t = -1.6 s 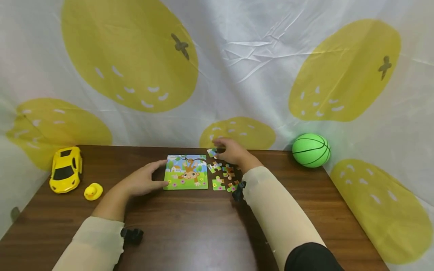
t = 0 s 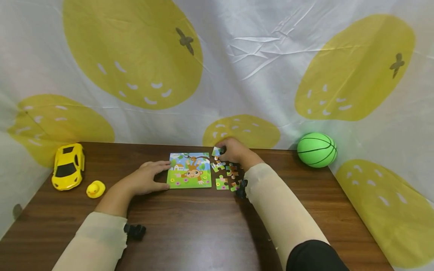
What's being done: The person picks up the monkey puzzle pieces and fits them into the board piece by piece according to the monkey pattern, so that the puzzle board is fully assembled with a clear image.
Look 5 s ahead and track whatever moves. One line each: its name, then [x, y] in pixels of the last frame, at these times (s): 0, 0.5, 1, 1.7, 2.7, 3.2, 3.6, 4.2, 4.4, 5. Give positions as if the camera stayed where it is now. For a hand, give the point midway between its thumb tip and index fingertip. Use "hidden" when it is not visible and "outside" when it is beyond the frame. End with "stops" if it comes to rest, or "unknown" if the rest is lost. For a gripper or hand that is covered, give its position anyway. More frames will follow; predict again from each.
sky-and-leaf corner puzzle piece: [217, 151] [215, 156] [215, 156] [194, 154] [176, 157] stops
right hand: [219, 152] [219, 153] [218, 155] [198, 154] [184, 158] [183, 158] [183, 158] [182, 158] [182, 157] [207, 149]

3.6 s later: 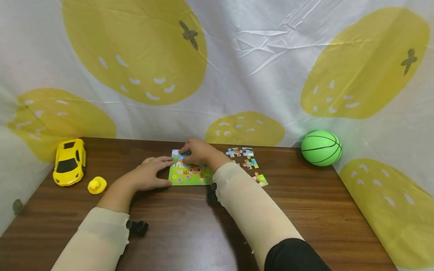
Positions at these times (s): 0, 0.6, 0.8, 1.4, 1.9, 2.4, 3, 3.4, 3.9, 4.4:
right hand: [185, 155] [184, 155] [184, 155] [209, 146] [230, 145] [237, 150] [237, 150] [236, 150] [231, 147] unknown

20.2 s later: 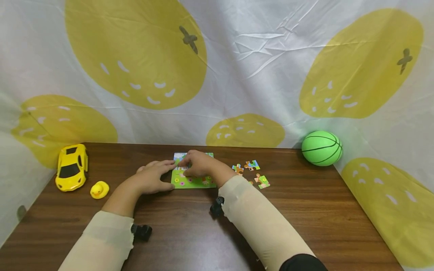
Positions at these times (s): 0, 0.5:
right hand: [185, 168] [192, 162]

